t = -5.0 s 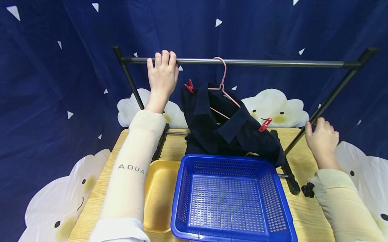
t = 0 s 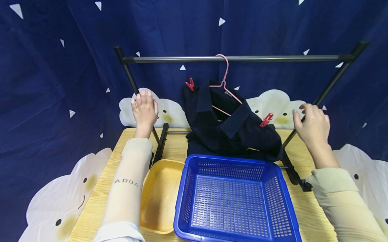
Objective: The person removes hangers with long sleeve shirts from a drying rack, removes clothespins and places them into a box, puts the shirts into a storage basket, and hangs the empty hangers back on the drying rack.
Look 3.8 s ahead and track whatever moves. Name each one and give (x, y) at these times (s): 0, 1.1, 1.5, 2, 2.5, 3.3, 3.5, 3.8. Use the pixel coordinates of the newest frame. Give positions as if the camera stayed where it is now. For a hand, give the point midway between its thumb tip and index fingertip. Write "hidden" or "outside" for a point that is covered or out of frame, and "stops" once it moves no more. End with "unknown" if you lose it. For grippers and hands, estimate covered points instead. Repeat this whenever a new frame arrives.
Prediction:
left hand: (153, 95) (145, 113) (148, 115) stops
right hand: (300, 110) (273, 125) (269, 128) (268, 128) (270, 127) (273, 126) stops

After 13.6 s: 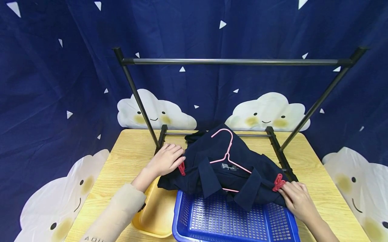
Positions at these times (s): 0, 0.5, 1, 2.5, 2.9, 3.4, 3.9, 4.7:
red clothespin: (182, 168) (182, 168) (182, 168) (180, 162) (171, 156) (164, 155) (160, 161) (158, 177)
left hand: (186, 156) (185, 163) (185, 164) (180, 155) (173, 151) (166, 156) (164, 163) (162, 172)

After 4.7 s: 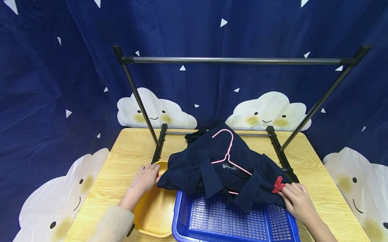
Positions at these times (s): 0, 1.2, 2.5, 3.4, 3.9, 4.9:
red clothespin: (158, 177) hidden hidden (158, 192) stops
left hand: (162, 172) (164, 190) (167, 190) (158, 162) (170, 151) (232, 155)

